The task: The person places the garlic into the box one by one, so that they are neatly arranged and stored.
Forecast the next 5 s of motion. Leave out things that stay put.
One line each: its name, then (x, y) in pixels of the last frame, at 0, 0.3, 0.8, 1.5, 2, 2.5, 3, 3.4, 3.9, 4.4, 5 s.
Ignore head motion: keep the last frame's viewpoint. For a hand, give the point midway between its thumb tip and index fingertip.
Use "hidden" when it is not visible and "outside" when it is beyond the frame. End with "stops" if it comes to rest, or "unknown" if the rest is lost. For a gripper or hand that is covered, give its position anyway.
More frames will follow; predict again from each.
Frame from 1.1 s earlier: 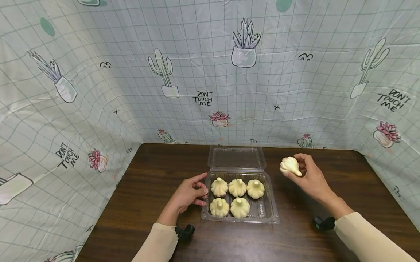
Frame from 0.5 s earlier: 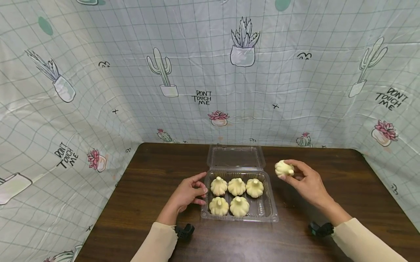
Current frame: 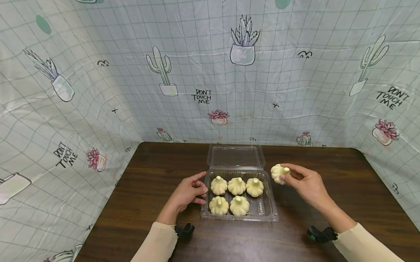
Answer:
white garlic bulb: (280, 173) (278, 177) (271, 186) (259, 199) (257, 204) stops
right hand: (281, 170) (279, 172) (272, 181) (259, 195) (258, 200) (257, 201) (257, 199) (260, 195) (264, 189) (270, 180) (268, 179)

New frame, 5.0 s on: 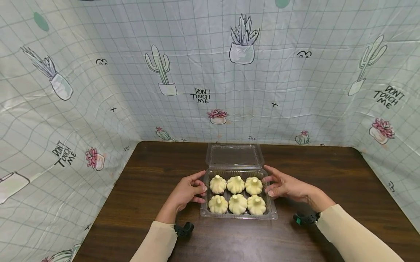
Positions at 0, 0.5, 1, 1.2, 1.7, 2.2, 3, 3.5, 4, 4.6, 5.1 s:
clear plastic clamshell box: (238, 193) (237, 193) (237, 193) (236, 192) (237, 192) (238, 190) (237, 190) (235, 189) (232, 187) (231, 186) hidden
left hand: (208, 178) (208, 178) (207, 178) (208, 178) (207, 178) (207, 177) (206, 176) (204, 175) (201, 174) (201, 173) unknown
right hand: (267, 178) (266, 175) (265, 175) (265, 175) (266, 177) (266, 179) (267, 176) (267, 175) (264, 185) (265, 204) unknown

